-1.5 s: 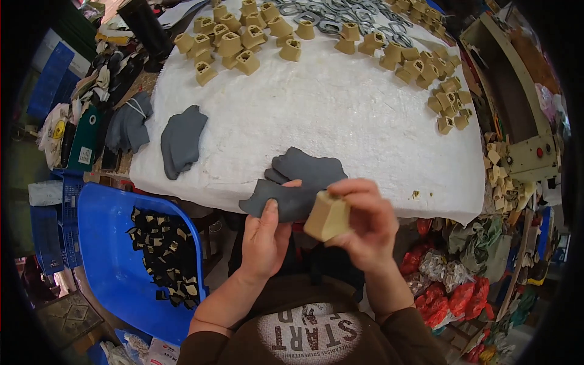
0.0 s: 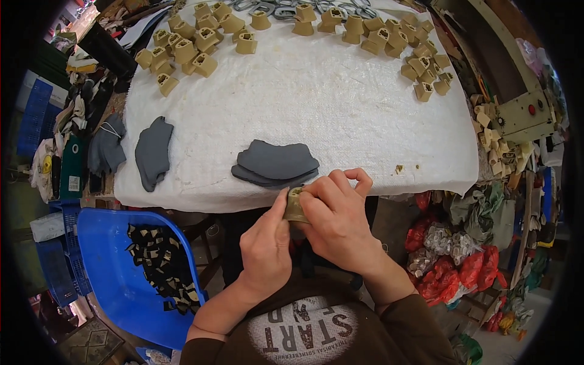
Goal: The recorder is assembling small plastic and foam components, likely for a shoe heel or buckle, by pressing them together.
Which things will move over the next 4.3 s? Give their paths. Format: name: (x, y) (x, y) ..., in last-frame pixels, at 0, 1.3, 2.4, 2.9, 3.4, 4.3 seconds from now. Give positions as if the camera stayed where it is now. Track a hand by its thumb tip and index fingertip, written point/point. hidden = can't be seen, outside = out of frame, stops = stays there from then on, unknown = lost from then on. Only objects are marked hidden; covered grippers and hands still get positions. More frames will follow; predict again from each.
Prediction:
tan plastic shoe heel: (296, 205) (301, 220) (285, 223) (278, 212) (292, 229) (292, 221)
dark gray heel cover piece: (297, 228) (320, 221) (297, 214) (268, 213) (302, 230) (301, 215)
left hand: (281, 217)/(283, 191) (288, 240)/(285, 225) (279, 229)/(287, 207) (292, 223)/(278, 199) (290, 231)/(296, 190) (282, 211)/(305, 209)
right hand: (300, 220)/(304, 209) (293, 242)/(304, 208) (305, 222)/(305, 214) (295, 239)/(290, 213) (309, 242)/(297, 194) (305, 244)/(304, 221)

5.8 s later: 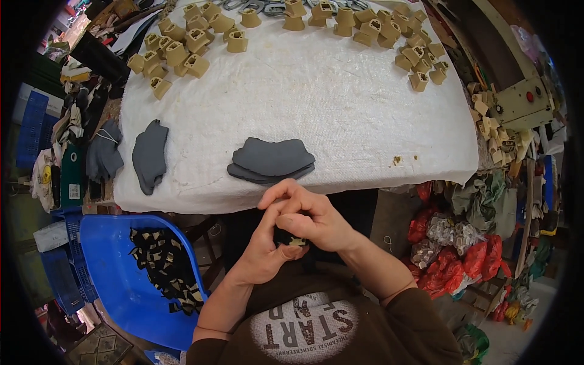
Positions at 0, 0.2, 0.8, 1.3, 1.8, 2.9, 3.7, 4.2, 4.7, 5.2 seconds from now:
tan plastic shoe heel: (292, 237) (284, 222) (299, 201) (301, 227) (297, 219) hidden hidden hidden hidden hidden
dark gray heel cover piece: (283, 236) (274, 221) (288, 196) (296, 213) (294, 205) hidden hidden hidden hidden hidden
pair of tan plastic heels: (308, 16) (308, 16) (308, 16) (308, 16) (308, 16) (308, 16) (308, 16) (318, 16) (303, 10) (262, 105)
bunch of tan plastic heels: (413, 69) (413, 69) (413, 69) (413, 69) (413, 69) (413, 69) (413, 69) (412, 63) (434, 72) (339, 83)
left hand: (304, 251)/(296, 202) (293, 241)/(288, 195) (290, 220)/(279, 175) (292, 227)/(299, 191) (292, 215)/(298, 192) (167, 264)/(154, 256) (305, 76)/(310, 34) (327, 29)/(317, 5) (308, 15)/(301, 2) (260, 113)/(271, 83)
right hand: (282, 221)/(283, 229) (293, 219)/(270, 202) (306, 204)/(293, 168) (305, 194)/(292, 190) (306, 208)/(277, 198) (283, 198)/(278, 172) (400, 78)/(432, 58) (394, 63)/(418, 50) (430, 62)/(444, 64) (331, 91)/(348, 50)

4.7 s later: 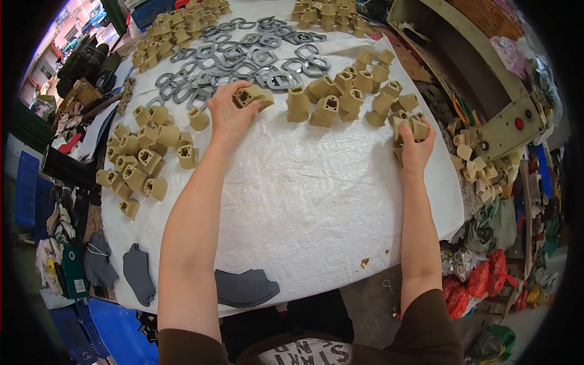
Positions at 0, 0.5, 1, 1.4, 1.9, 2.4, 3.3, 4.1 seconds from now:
pair of tan plastic heels: (253, 97) (224, 232) (218, 242) (217, 245) (217, 245) (217, 245) (217, 245) hidden
bunch of tan plastic heels: (409, 130) (296, 196) (256, 237) (259, 242) stops
bunch of tan plastic heels: (315, 102) (315, 102) (315, 102) (315, 102) (315, 102) (323, 103) (233, 187) (242, 224)
bunch of tan plastic heels: (391, 101) (391, 101) (391, 101) (391, 101) (391, 101) (403, 114) (409, 124) (271, 234)
left hand: (258, 102)/(249, 86) (222, 243)/(224, 218) (237, 271)/(220, 215) (222, 235)/(208, 181) (316, 127)/(317, 72) (325, 127)/(323, 106) (251, 224)/(239, 183) (252, 256)/(247, 196)
right hand: (403, 124)/(418, 118) (286, 213)/(298, 162) (264, 292)/(240, 221) (328, 189)/(356, 133) (387, 132)/(410, 92) (393, 127)/(396, 105) (421, 105)/(425, 89) (276, 271)/(250, 202)

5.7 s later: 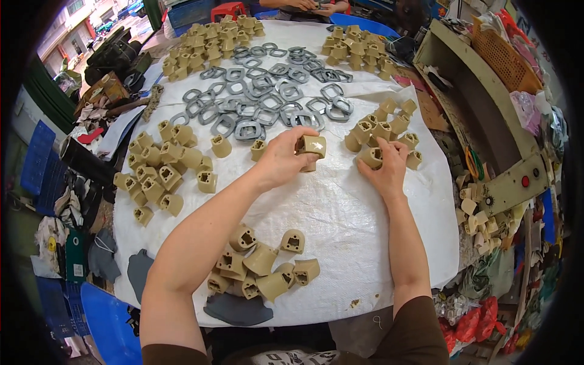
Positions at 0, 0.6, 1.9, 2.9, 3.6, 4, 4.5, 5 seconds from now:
pair of tan plastic heels: (310, 151) (188, 231) (208, 267) hidden hidden hidden hidden hidden
bunch of tan plastic heels: (376, 155) (373, 152) (271, 237) hidden hidden hidden hidden hidden
bunch of tan plastic heels: (360, 135) (360, 135) (360, 135) (375, 129) (375, 134) (356, 94) (263, 171) (253, 218)
bunch of tan plastic heels: (412, 151) (412, 151) (412, 151) (397, 153) (397, 153) (399, 156) (440, 155) (275, 253)
left hand: (318, 157)/(319, 138) (191, 246)/(192, 207) (220, 292)/(180, 249) (376, 158)/(387, 121) (376, 149)/(373, 129) (367, 111)/(361, 94) (271, 192)/(278, 161) (244, 255)/(270, 212)
right hand: (365, 160)/(382, 136) (364, 162)/(376, 133) (295, 244)/(310, 175) (391, 155)/(397, 136) (388, 151)/(393, 137) (407, 144)/(410, 134) (458, 146)/(449, 140) (284, 301)/(260, 269)

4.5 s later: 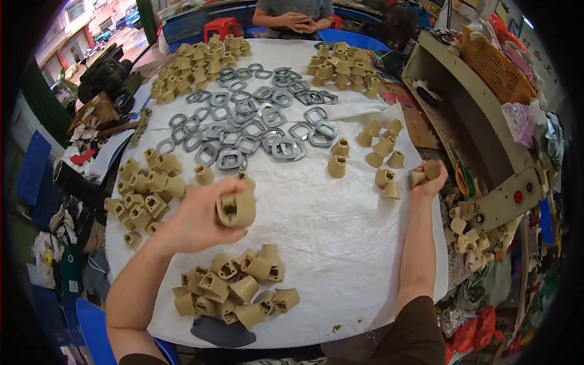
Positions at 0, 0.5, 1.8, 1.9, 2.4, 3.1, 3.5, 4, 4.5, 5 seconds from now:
bunch of tan plastic heels: (235, 208) (232, 249) hidden hidden hidden hidden hidden hidden hidden hidden
bunch of tan plastic heels: (424, 173) (248, 288) hidden hidden hidden hidden hidden hidden hidden hidden
pair of tan plastic heels: (339, 159) (339, 159) (339, 159) (339, 159) (349, 148) (357, 139) (292, 168) (241, 234) (241, 240) hidden
pair of tan plastic heels: (387, 184) (387, 184) (387, 184) (387, 184) (384, 169) (389, 166) (418, 171) (257, 270) (270, 271) hidden
left hand: (243, 228)/(250, 199) (224, 285)/(248, 243) (347, 183)/(351, 147) (354, 177)/(362, 142) (358, 159)/(358, 136) (357, 149)/(349, 127) (299, 173)/(293, 136) (237, 247)/(235, 233) (246, 241)/(230, 231) (254, 202)/(258, 180)
right hand: (443, 164)/(434, 157) (261, 329)/(235, 301) (365, 173)/(384, 144) (365, 174)/(383, 143) (370, 166)/(377, 139) (383, 163)/(388, 155) (426, 162)/(421, 159) (261, 292)/(251, 259) (276, 319)/(237, 317) (380, 143)/(402, 125)

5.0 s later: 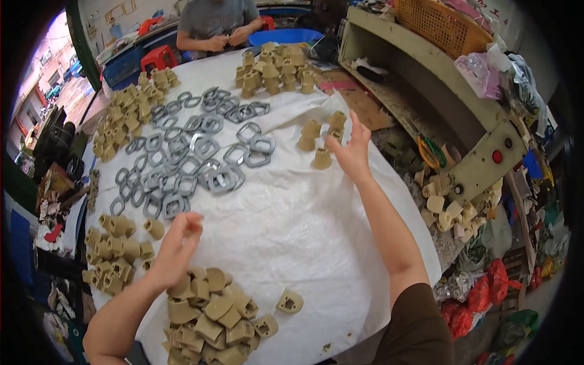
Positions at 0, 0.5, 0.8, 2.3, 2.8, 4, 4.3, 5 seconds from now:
bunch of tan plastic heels: (322, 139) (323, 138) (327, 130) (313, 135) (317, 126) (207, 279) (207, 283) (212, 274)
bunch of tan plastic heels: (248, 85) (248, 85) (248, 85) (248, 86) (248, 65) (195, 291) (199, 281) (199, 281)
left hand: (203, 246)/(202, 223) (318, 186)/(316, 140) (330, 162)/(327, 124) (262, 102)/(260, 91) (257, 64)/(256, 51) (184, 334)/(177, 305) (179, 327)/(162, 296) outside
right hand: (329, 142)/(349, 114) (325, 133)/(333, 110) (330, 126)/(336, 110) (312, 155)/(308, 136) (303, 135)/(308, 128) (190, 304)/(180, 262) (180, 282)/(176, 244) (202, 270)/(199, 256)

